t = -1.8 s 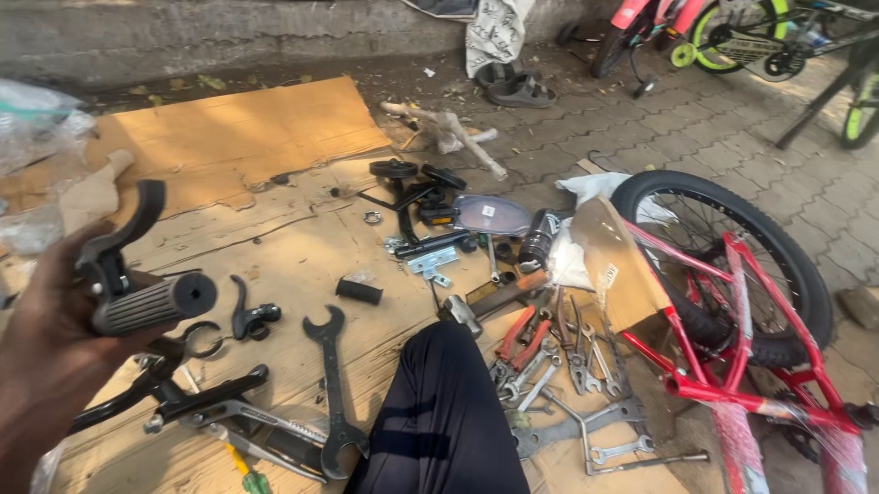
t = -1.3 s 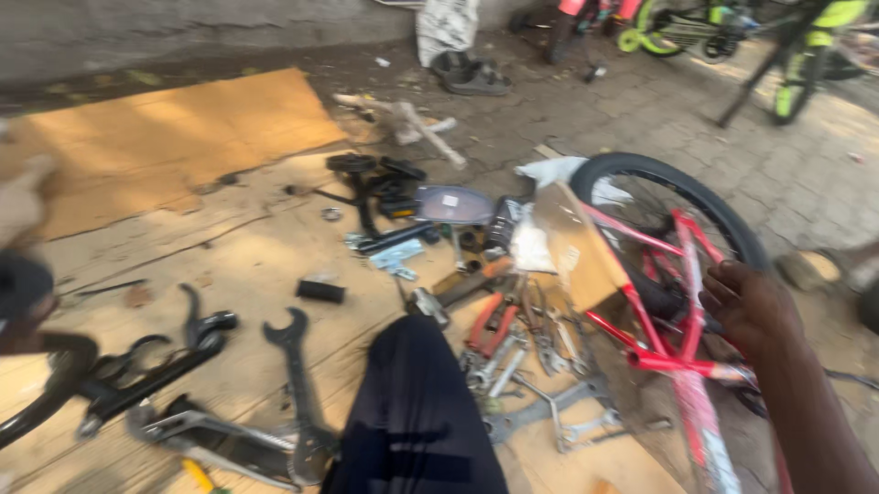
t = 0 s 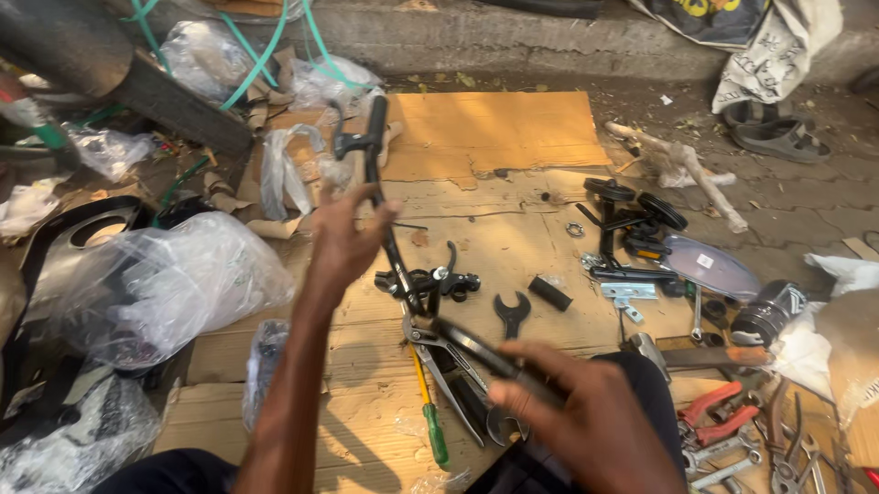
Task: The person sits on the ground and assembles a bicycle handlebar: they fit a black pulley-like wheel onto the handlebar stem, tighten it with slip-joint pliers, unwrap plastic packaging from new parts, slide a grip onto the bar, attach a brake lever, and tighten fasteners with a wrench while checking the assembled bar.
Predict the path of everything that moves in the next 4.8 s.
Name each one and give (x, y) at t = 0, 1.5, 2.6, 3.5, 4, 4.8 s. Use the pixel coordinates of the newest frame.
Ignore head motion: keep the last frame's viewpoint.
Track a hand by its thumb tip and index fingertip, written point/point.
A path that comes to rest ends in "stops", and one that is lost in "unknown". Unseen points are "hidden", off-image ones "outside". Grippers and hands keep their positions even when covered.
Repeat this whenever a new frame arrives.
black bicycle handlebar with stem: (419, 313) (414, 264) (423, 276) (425, 265) (395, 254) (386, 267)
black brake lever: (455, 279) (507, 131) (507, 109) (515, 135) (490, 165) (468, 182)
short black rubber grip: (551, 292) (551, 292) hidden (537, 285) (555, 285) (524, 327)
left hand: (398, 203)/(385, 187) (467, 172)/(442, 180) (489, 179)/(458, 139) (493, 155)/(478, 145) (458, 183)/(446, 183) (452, 198)/(439, 193)
right hand: (499, 397)/(504, 353) (513, 162)/(514, 149) (493, 174)/(495, 149) (530, 305)/(542, 293) (558, 303)/(549, 282) (528, 357)/(534, 343)

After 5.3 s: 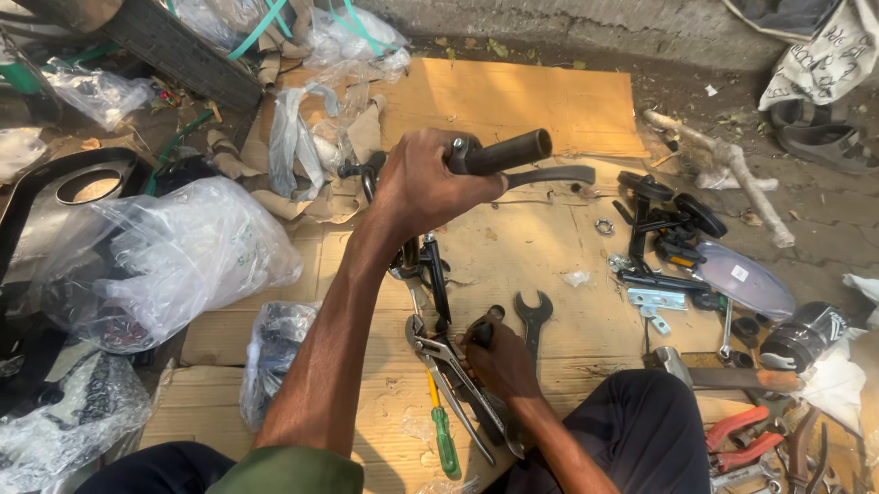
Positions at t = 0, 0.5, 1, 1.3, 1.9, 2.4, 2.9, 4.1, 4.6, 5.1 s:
black bicycle handlebar with stem: (411, 255) (425, 259) (435, 258) (435, 257) (428, 252) (439, 250) (440, 257) (432, 254) (443, 250) (441, 251)
black brake lever: (519, 176) (523, 178) (521, 172) (530, 169) (532, 169) (543, 169) (498, 158) (494, 160) (551, 169) (548, 172)
short black rubber grip: (483, 332) (493, 335) (727, 350) (734, 346) stops
short black rubber grip: hidden (472, 347) (717, 346) (697, 342) stops
long ribbed black grip: (491, 399) (491, 399) (491, 399) (491, 399) (589, 326) (650, 265) (658, 144) (584, 139) (629, 136) (625, 137)
large black double-ended spanner: (530, 350) (530, 350) (530, 350) (530, 350) (530, 350) (530, 350) (530, 350) (530, 350) (521, 360) (704, 326)
silver slip-joint pliers: (456, 381) (432, 395) stops
left hand: (493, 189)/(474, 186) (497, 181)/(478, 180) (495, 174)/(469, 182) (498, 178)/(471, 184) (508, 179)/(481, 172) (519, 176)/(490, 176) (530, 178)/(499, 180) (534, 193)/(499, 171) (553, 179)/(507, 176) (441, 119)/(486, 173)
right hand: (459, 341)/(466, 340) (468, 349)/(476, 347) (745, 330)/(731, 335) (517, 385)/(514, 371) (601, 310)/(562, 300) (596, 293)/(612, 252) (612, 194)/(622, 140) (628, 97)/(604, 112) (503, 394)/(535, 368) (613, 362)/(631, 343)

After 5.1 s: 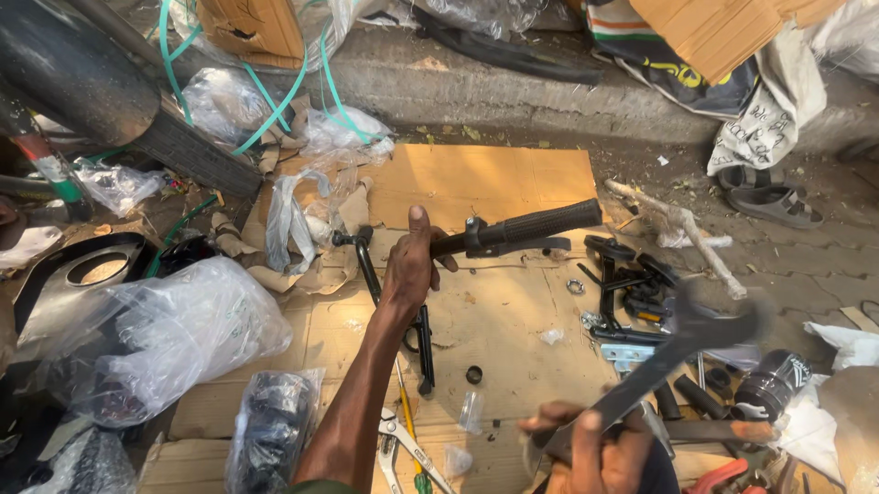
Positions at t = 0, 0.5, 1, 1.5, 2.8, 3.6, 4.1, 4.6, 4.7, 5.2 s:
black bicycle handlebar with stem: (416, 318) (422, 319) (425, 319) (424, 321) (417, 327) (473, 327) (449, 338) (437, 339) (434, 341) (424, 340)
black brake lever: (505, 246) (509, 250) (507, 249) (500, 250) (497, 248) (476, 414) (432, 442) (258, 279) (248, 277) (232, 285)
long ribbed black grip: (552, 221) (568, 222) (540, 226) (525, 231) (513, 228) (436, 430) (376, 468) (227, 353) (216, 348) (202, 349)
large black double-ended spanner: (646, 377) (636, 318) (599, 279) (581, 271) (557, 389) (500, 429) stops
left hand: (410, 207)/(455, 247) (416, 209)/(461, 245) (423, 207)/(460, 237) (426, 209)/(460, 231) (491, 257)/(467, 234) (449, 399)/(479, 373) (413, 442)/(430, 401) (298, 283)/(301, 295) (282, 277)/(286, 294) (237, 298)/(258, 306)
right hand: (580, 418)/(597, 399) (608, 374)/(620, 338) (605, 369)/(602, 329) (578, 344)/(582, 333) (534, 412)/(533, 415) (554, 328)/(592, 279) (548, 294)/(564, 241) (576, 319)/(610, 274) (575, 322)/(612, 278) (564, 326)/(614, 301)

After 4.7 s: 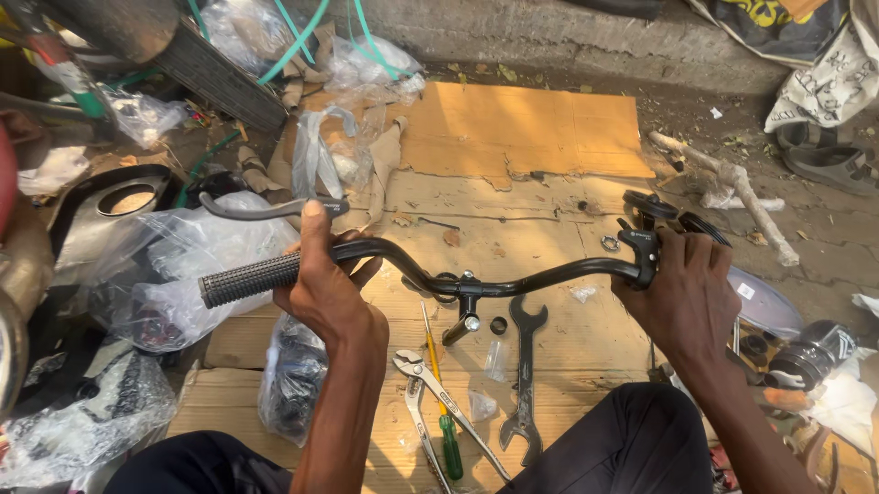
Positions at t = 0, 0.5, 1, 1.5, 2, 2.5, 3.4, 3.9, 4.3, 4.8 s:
black bicycle handlebar with stem: (467, 288) (456, 286) (456, 287) (471, 259) stops
black brake lever: (279, 210) (263, 218) (248, 239) (291, 197) (285, 195) (284, 198) (280, 203) (274, 197) (285, 192) (281, 200)
long ribbed black grip: (249, 280) (235, 280) (207, 301) (278, 240) (261, 241) (260, 242) (250, 257) (243, 248) (255, 239) (249, 248)
left hand: (315, 212)/(317, 231) (268, 231)/(288, 241) (264, 240)/(276, 244) (191, 221)/(314, 197) (208, 226)/(298, 209) (194, 251)/(298, 220) (302, 205)/(309, 211) (269, 194)/(304, 201) (300, 193)/(316, 199) (299, 199)/(310, 209)
right hand: (614, 278)/(661, 233) (603, 281)/(661, 258) (607, 277)/(660, 272) (626, 251)/(659, 236) (607, 238)/(656, 186) (599, 229)/(645, 190) (605, 232)/(629, 195) (637, 239)/(678, 214) (639, 240)/(664, 219) (642, 240)/(658, 227)

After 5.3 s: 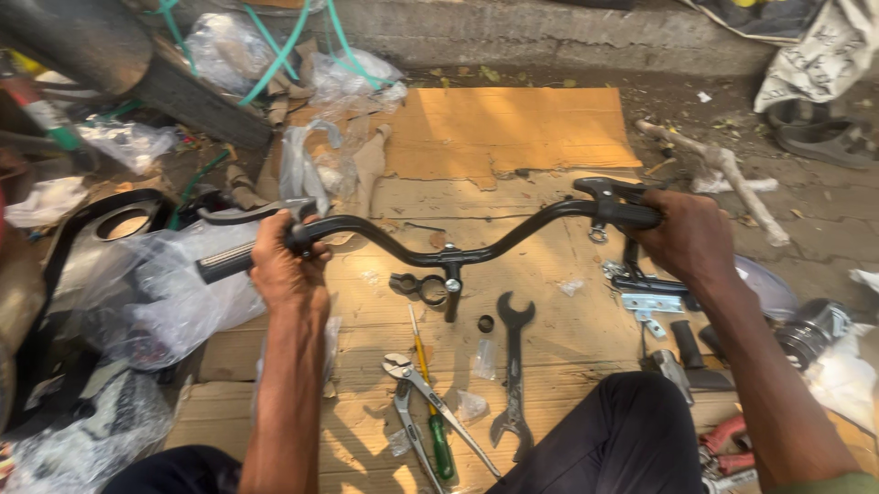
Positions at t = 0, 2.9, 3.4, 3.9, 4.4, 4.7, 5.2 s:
black bicycle handlebar with stem: (450, 258) hidden hidden (412, 260) (391, 258) (385, 257) (377, 255)
black brake lever: (261, 213) hidden hidden hidden (231, 128) (225, 129) (249, 137)
long ribbed black grip: (236, 259) hidden hidden (299, 169) (307, 164) (303, 159) (311, 164)
small silver Allen key: hidden hidden outside hidden hidden hidden (641, 340)
right hand: (621, 224)/(637, 214) (604, 463)/(594, 448) outside (692, 454)/(689, 445) (697, 455)/(680, 429) (693, 423)/(681, 400) (661, 318)/(664, 293)

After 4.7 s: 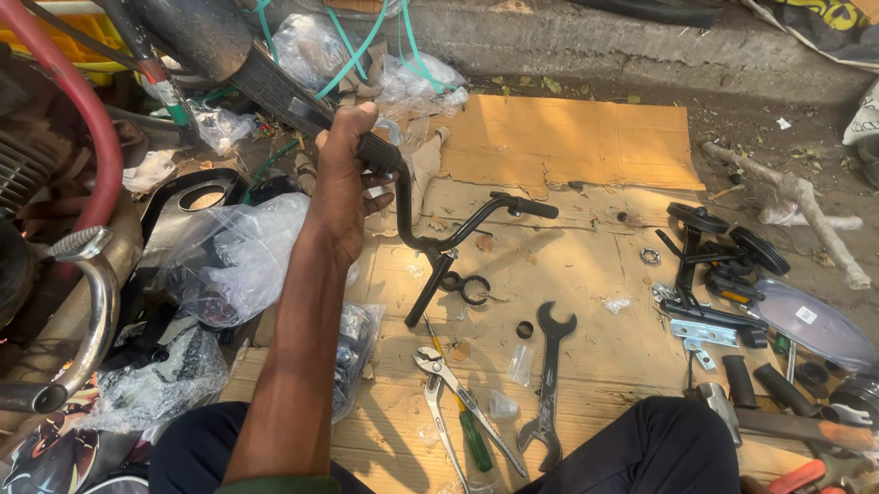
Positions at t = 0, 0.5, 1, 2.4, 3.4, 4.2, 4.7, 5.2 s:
black bicycle handlebar with stem: (438, 248) (430, 246) (412, 241) (422, 239) (409, 242) (418, 245) stops
black brake lever: (310, 114) (329, 123) (328, 124) (355, 133) (364, 139) (360, 138) (357, 139) (373, 146)
small silver Allen key: hidden (690, 369) (421, 211) (414, 212) hidden (444, 192) (431, 200) (432, 221)
left hand: (364, 113)/(365, 135) (378, 119)/(371, 131) (379, 118)/(367, 133) (400, 128)/(414, 155) (415, 142)/(422, 174) (410, 136)/(428, 169) (409, 144)/(429, 161) (426, 148)/(406, 167)
right hand: (739, 469)/(727, 444) (714, 349)/(720, 323) (422, 194)/(421, 195) (382, 244)/(394, 235) (430, 194)/(421, 229) (469, 141)/(456, 178) (433, 206)/(447, 177) (449, 203)/(431, 233)

